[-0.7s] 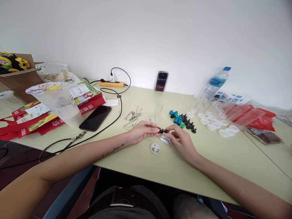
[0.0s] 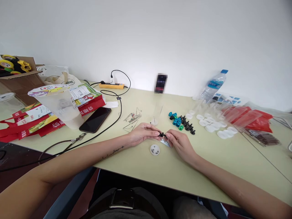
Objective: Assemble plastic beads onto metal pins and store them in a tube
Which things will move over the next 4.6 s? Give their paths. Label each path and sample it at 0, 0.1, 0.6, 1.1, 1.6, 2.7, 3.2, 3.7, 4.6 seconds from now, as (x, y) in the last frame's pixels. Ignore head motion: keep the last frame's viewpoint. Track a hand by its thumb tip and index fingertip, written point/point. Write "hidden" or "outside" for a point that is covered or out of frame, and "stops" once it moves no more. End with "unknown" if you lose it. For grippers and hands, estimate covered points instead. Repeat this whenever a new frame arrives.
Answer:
right hand: (188, 137)/(189, 144) (187, 138)/(187, 140) (187, 139)/(187, 140) (188, 138)/(188, 143) (187, 139)/(188, 142) (187, 139)/(188, 143) (186, 139)/(187, 139) stops

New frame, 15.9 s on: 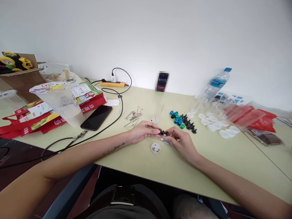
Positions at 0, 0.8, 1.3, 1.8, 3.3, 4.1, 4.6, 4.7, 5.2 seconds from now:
right hand: (187, 139)/(189, 140) (187, 138)/(189, 142) (188, 138)/(189, 143) (188, 138)/(189, 143) (195, 134)/(188, 139) (189, 136)/(188, 141) stops

